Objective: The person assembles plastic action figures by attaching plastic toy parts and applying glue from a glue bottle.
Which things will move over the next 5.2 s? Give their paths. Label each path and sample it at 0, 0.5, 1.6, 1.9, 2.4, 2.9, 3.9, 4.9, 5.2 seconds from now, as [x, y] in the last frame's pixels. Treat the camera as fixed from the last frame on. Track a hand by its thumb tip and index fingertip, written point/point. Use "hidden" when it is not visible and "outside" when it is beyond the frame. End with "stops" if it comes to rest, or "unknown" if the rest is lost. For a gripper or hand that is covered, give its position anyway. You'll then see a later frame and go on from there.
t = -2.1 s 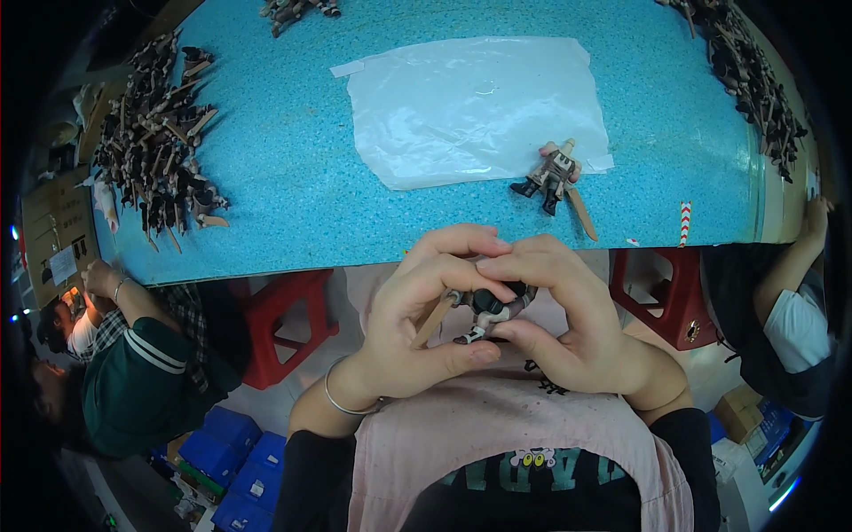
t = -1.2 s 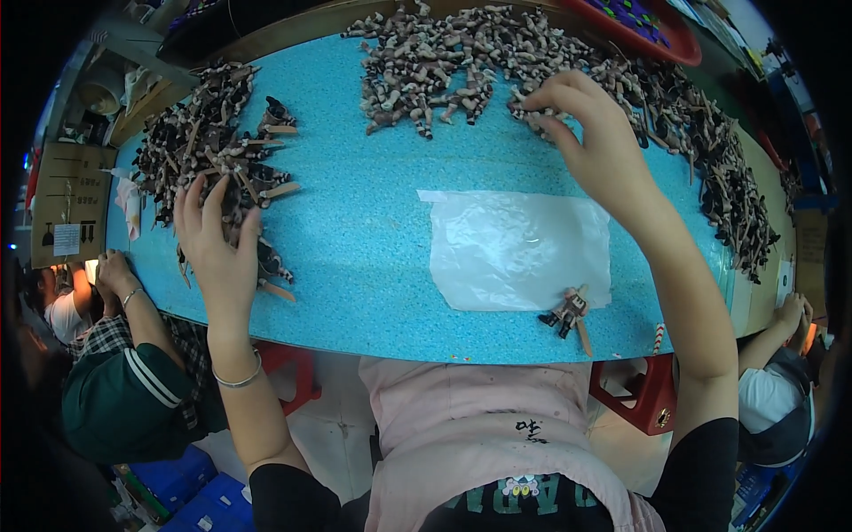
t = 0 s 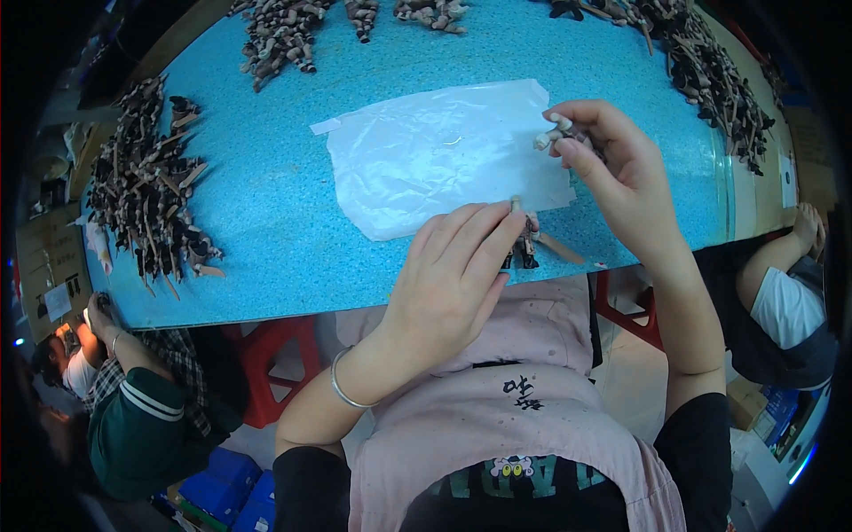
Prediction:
brown action figure with sword: [523, 239] [508, 257] [493, 276] [496, 278] [496, 278] [492, 280] [506, 315] [492, 302] [481, 293]
small gray-brown plastic toy part: [570, 137] [478, 131] [529, 291] [516, 298] [512, 292] [507, 286] [491, 303] [475, 311] [462, 303]
left hand: [491, 282]/[517, 214] [495, 298]/[494, 233] [497, 324]/[477, 254] [500, 326]/[489, 260] [501, 324]/[490, 258] [474, 287]/[477, 264] [500, 330]/[496, 298] [500, 338]/[487, 283] [487, 330]/[466, 286]
right hand: [562, 148]/[550, 119] [475, 131]/[462, 122] [541, 306]/[521, 274] [529, 312]/[509, 287] [524, 301]/[509, 279] [516, 307]/[505, 280] [510, 311]/[520, 316] [491, 317]/[483, 272] [487, 316]/[477, 263]

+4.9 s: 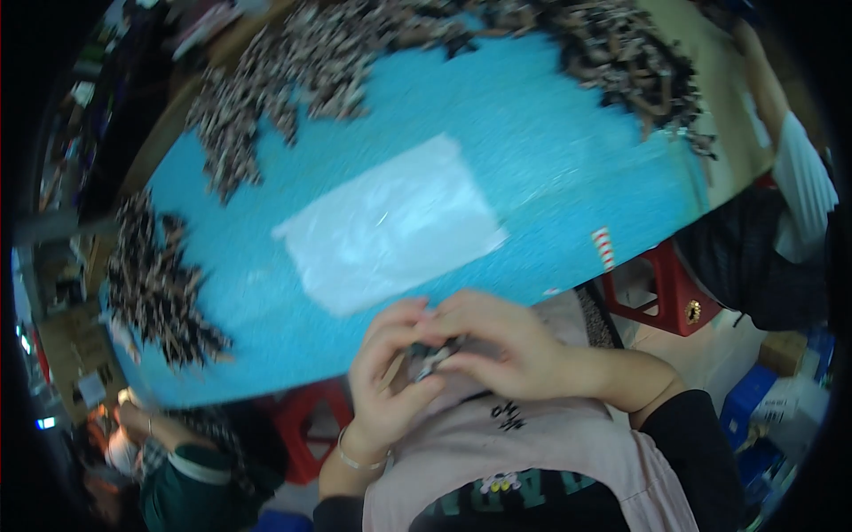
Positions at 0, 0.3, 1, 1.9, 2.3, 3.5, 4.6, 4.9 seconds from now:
brown action figure with sword: [433, 356] [415, 353] [156, 318] hidden hidden hidden hidden hidden
bunch of brown action figures: hidden hidden [625, 85] [583, 148] [579, 166] [579, 166] [583, 170] [598, 179]
brown action figure with sword: hidden hidden hidden [557, 152] [536, 170] [486, 277] [509, 277] [528, 260]
brown action figure with sword: hidden hidden hidden hidden hidden hidden [592, 149] [632, 164]
left hand: [449, 384]/[434, 337] [435, 380]/[418, 343] [152, 304]/[136, 290] [332, 349]/[303, 320] [327, 345]/[306, 319] [479, 295]/[449, 237] [501, 316]/[489, 248] [538, 301]/[517, 237]
right hand: [447, 365]/[424, 331] [440, 366]/[414, 326] [555, 229]/[545, 210] [571, 176]/[600, 115] [637, 210]/[660, 172] [618, 214]/[644, 178] [603, 163]/[568, 126] [628, 202]/[627, 134]

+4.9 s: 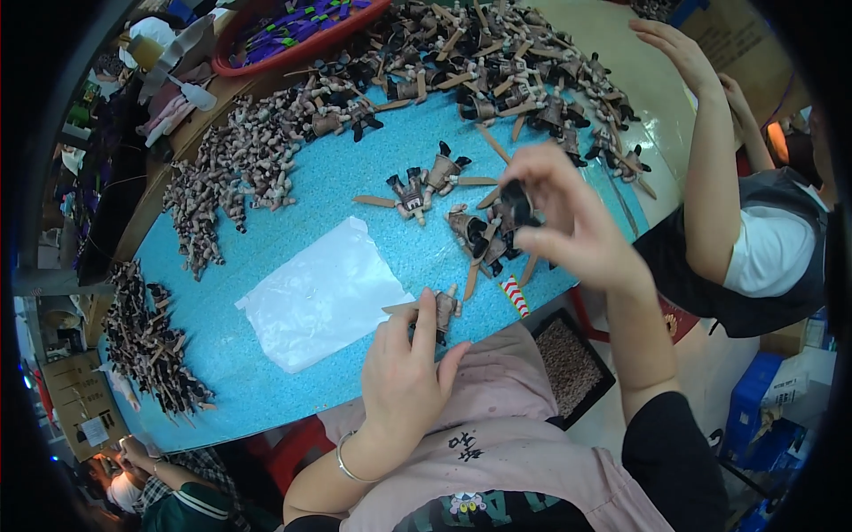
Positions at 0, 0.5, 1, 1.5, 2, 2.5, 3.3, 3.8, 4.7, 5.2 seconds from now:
brown action figure with sword: [516, 209] [428, 367] [403, 392] [401, 410] [404, 405] [403, 404] [470, 390] [490, 372] [486, 352] [498, 332]
left hand: [460, 346]/[426, 292] [418, 394]/[398, 346] [394, 409]/[381, 365] [430, 454]/[380, 381] [446, 455]/[384, 378] [446, 453]/[380, 377] [445, 393]/[454, 370] [471, 374]/[478, 354] [468, 354]/[463, 337] [472, 335]/[473, 307]
right hand: [517, 247]/[509, 179] [420, 390]/[400, 331] [410, 410]/[381, 351] [407, 431]/[385, 354] [412, 429]/[379, 357] [414, 419]/[376, 361] [478, 426]/[452, 387] [498, 395]/[481, 360] [482, 374]/[468, 332] [490, 356]/[490, 297]

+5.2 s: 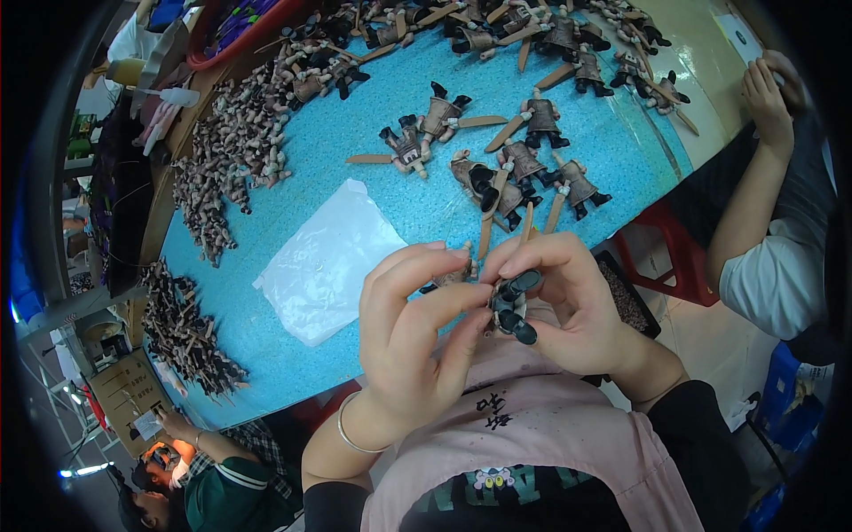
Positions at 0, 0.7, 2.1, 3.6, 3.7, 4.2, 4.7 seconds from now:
brown action figure with sword: [510, 306] [512, 339] [485, 344] [546, 280] stops
brown action figure with sword: hidden hidden hidden [408, 77] [409, 90] [426, 124] [424, 123]
brown action figure with sword: hidden hidden hidden [627, 66] [627, 66] [627, 66] [624, 86]
left hand: [480, 310]/[474, 282] [476, 326]/[486, 307] [468, 341]/[458, 332] [402, 79]/[403, 65] [395, 90]/[399, 81] [410, 117]/[411, 100] [601, 73]/[637, 71]
right hand: [504, 330]/[498, 266] [514, 380]/[482, 288] [494, 377]/[461, 322] [553, 320]/[520, 305] [554, 320]/[520, 307] [557, 313]/[518, 297] [535, 323]/[522, 310]

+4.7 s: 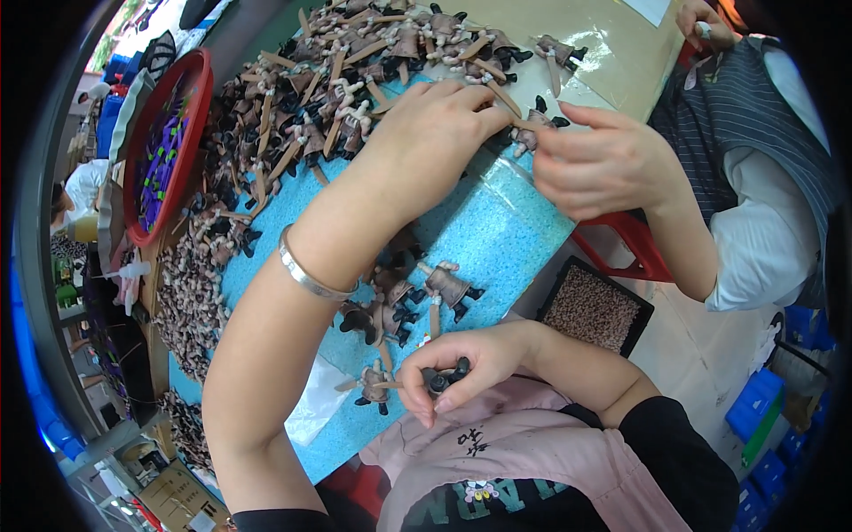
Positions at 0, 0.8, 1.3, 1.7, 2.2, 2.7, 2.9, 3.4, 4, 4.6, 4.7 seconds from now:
brown action figure with sword: [442, 379] [473, 359] [531, 360] [521, 374] [441, 448] [433, 451] [431, 450] [435, 420] [479, 393] [467, 419] [464, 419]
brown action figure with sword: [483, 151] [483, 202] [497, 211] [420, 371] [375, 460] [378, 466] [379, 466] [360, 415] [387, 399] [381, 431] [380, 429]
left hand: [464, 136]/[504, 113] [460, 201]/[500, 162] [463, 209]/[499, 177] [416, 380]/[442, 341] [376, 452]/[372, 436] [370, 457]/[361, 442] [374, 450]/[365, 438] [366, 413]/[354, 375] [384, 392]/[388, 365] [373, 416]/[382, 397] [373, 417]/[381, 394]
right hand: [444, 418]/[430, 409] [448, 395]/[446, 381] [499, 394]/[496, 385] [475, 391]/[480, 341] [412, 466]/[399, 424] [406, 466]/[390, 428] [406, 464]/[391, 425] [408, 420]/[403, 393] [435, 396]/[445, 381] [420, 436]/[435, 423] [418, 436]/[432, 423]

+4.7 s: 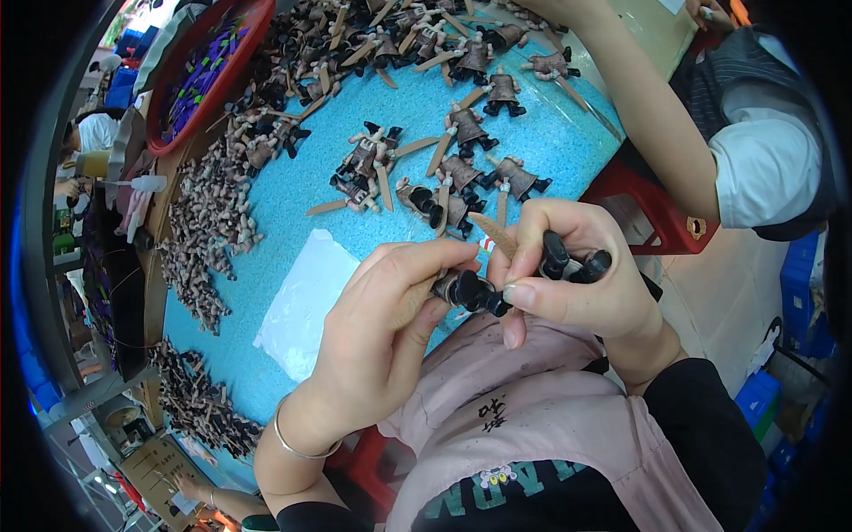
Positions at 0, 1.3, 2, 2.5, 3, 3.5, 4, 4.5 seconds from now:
brown action figure with sword: [567, 263] hidden [492, 247] [416, 254] [362, 236] [357, 246] [346, 262] [349, 278]
brown action figure with sword: hidden hidden [306, 86] [306, 86] [306, 86] [331, 118] [339, 123] [339, 123]
brown action figure with sword: hidden hidden hidden hidden hidden [253, 121] [253, 121] [271, 124]
brown action figure with sword: hidden [247, 153] [247, 153] [247, 153] [286, 137] [269, 183] stops
left hand: [437, 303]/[459, 257] [231, 332]/[210, 241] unknown
right hand: [513, 293]/[526, 280] [480, 287]/[480, 289] [489, 268]/[483, 276] [393, 301]/[408, 300] [322, 264]/[325, 255] [322, 281]/[328, 273] [324, 307]/[313, 290] [326, 320]/[317, 310]

